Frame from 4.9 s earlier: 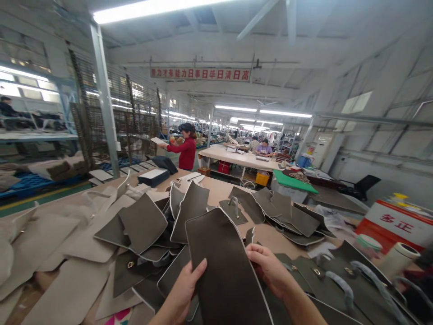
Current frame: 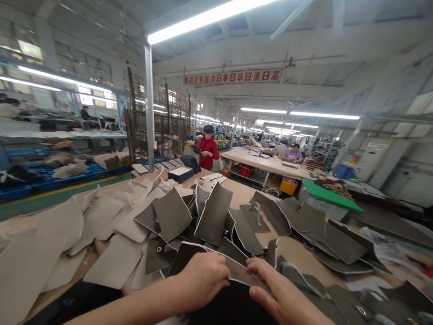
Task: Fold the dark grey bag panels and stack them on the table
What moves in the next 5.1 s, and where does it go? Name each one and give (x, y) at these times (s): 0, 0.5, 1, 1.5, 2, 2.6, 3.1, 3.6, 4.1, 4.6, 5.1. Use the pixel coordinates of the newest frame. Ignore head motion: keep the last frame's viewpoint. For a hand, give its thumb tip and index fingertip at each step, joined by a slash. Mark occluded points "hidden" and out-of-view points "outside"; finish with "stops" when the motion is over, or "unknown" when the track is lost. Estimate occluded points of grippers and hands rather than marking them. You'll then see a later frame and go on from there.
dark grey bag panel: (220, 293) (241, 294) (239, 300) (235, 311) (240, 313) (242, 321) (242, 318) (240, 312) (239, 306) (235, 314) (235, 313)
left hand: (227, 283)/(226, 283) (216, 264)/(224, 246) (232, 266)/(225, 277) (240, 265)/(231, 275) (247, 258)/(241, 278) (233, 290)/(238, 298) (237, 285)/(235, 293) (232, 278)/(231, 284) (243, 273)/(241, 280) (248, 281)/(243, 285) (239, 275)/(241, 282)
right hand: (255, 291)/(248, 277) (276, 277)/(278, 289) (271, 273)/(269, 282) (253, 292)/(249, 282) (256, 279)/(251, 282) (250, 278)/(254, 283) (252, 278)/(255, 283) (268, 269)/(270, 279) (268, 266)/(268, 271) (262, 269)/(262, 274) (272, 277)/(268, 272)

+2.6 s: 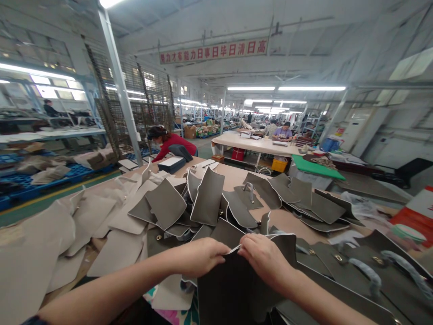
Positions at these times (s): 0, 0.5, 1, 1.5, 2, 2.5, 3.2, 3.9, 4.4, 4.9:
dark grey bag panel: (237, 284) (236, 283) (234, 278) (233, 274) (230, 281) (229, 280) (246, 265) (256, 206) (212, 196) (211, 198)
dark grey bag panel: (248, 197) (248, 197) (248, 197) (248, 197) (248, 197) (248, 197) (248, 197) (248, 197) (250, 194) (258, 184)
left hand: (224, 262)/(230, 268) (229, 258)/(228, 264) (223, 252)/(223, 258) (233, 246)/(232, 253) (238, 253)/(234, 257) (230, 248)/(232, 255) (242, 244)/(240, 250) (239, 187)/(235, 194) (233, 201)/(233, 202) (234, 206)/(232, 197)
right hand: (241, 250)/(245, 253) (243, 249)/(245, 253) (256, 240)/(259, 247) (256, 237)/(257, 241) (251, 241)/(251, 245) (260, 246)/(256, 242) (255, 245)/(260, 251) (284, 176)/(281, 178) (254, 201)/(248, 198) (265, 185)/(261, 185)

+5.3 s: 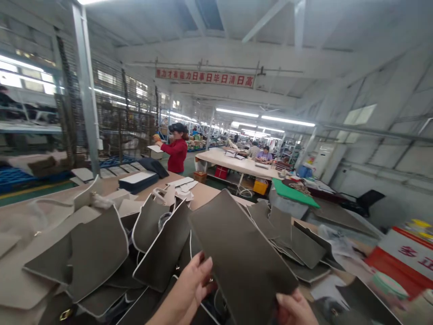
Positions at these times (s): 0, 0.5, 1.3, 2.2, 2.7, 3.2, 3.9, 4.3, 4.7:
dark grey bag panel: (240, 257) outside outside hidden outside outside outside outside outside
left hand: (210, 260)/(212, 249) outside outside outside unknown
right hand: (277, 294)/(268, 277) outside outside outside outside outside outside outside outside

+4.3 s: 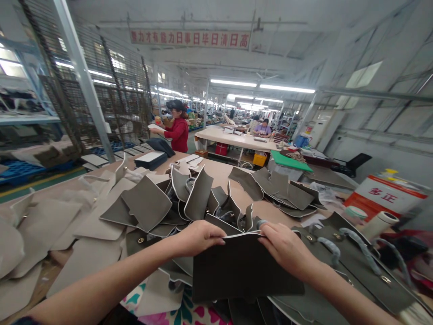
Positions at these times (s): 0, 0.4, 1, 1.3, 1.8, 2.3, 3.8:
dark grey bag panel: (244, 268) (242, 268) (244, 267) (239, 268) (228, 269) (248, 251) (221, 195)
dark grey bag panel: (246, 182) (246, 182) (246, 182) (246, 182) (246, 182) (246, 182) (266, 180)
left hand: (224, 243)/(227, 245) (235, 241)/(231, 245) (241, 239)/(241, 243) (245, 241)/(240, 246) (236, 239)/(232, 247) (234, 229)/(228, 234) unknown
right hand: (262, 237)/(264, 242) (257, 239)/(260, 244) (257, 235)/(261, 242) (254, 240)/(254, 247) (272, 240)/(275, 250) (269, 228)/(271, 238) (280, 181)/(277, 184)

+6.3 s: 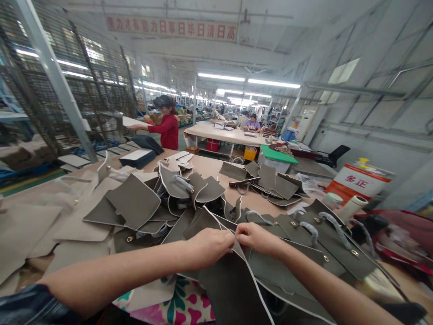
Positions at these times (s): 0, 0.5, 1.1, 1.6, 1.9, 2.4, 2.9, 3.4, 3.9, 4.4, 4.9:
dark grey bag panel: (227, 271) (238, 270) (234, 265) (236, 253) (237, 261) (234, 266) (231, 259) (232, 219) (207, 196) (189, 179) (189, 179)
dark grey bag panel: (244, 182) (244, 182) (244, 182) (244, 182) (244, 182) (244, 182) (244, 182) (244, 182) (245, 175) (251, 172) (251, 209)
left hand: (228, 254)/(229, 250) (236, 266)/(234, 268) (229, 239)/(233, 231) (215, 235)/(218, 236) (224, 237)/(226, 236) (233, 237)/(236, 238) (241, 231)/(237, 237) (222, 190)/(219, 197) unknown
right hand: (240, 240)/(239, 243) (251, 235)/(251, 242) (252, 246)/(248, 247) (256, 230)/(259, 232) (250, 231)/(254, 234) (251, 235)/(253, 236) (249, 232)/(248, 237) (260, 185)/(263, 194) (245, 176)/(245, 176) (256, 174)/(255, 173) (268, 213)/(263, 210)

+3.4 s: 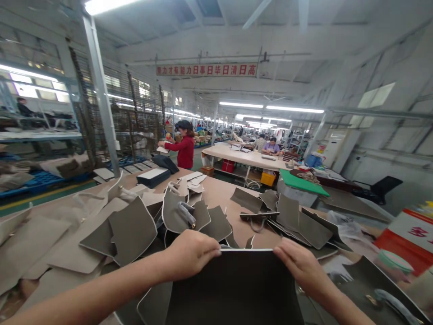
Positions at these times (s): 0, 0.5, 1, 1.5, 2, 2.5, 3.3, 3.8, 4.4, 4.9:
dark grey bag panel: (233, 289) (207, 239) (192, 212) stops
dark grey bag panel: (258, 215) (260, 209) (267, 207) (261, 284) outside outside outside outside (240, 287) hidden
right hand: (277, 246)/(282, 258) (260, 210)/(260, 209) (274, 211)/(272, 210) (289, 298)/(282, 287) outside outside outside outside (274, 277)/(271, 278) (290, 224)/(289, 226)

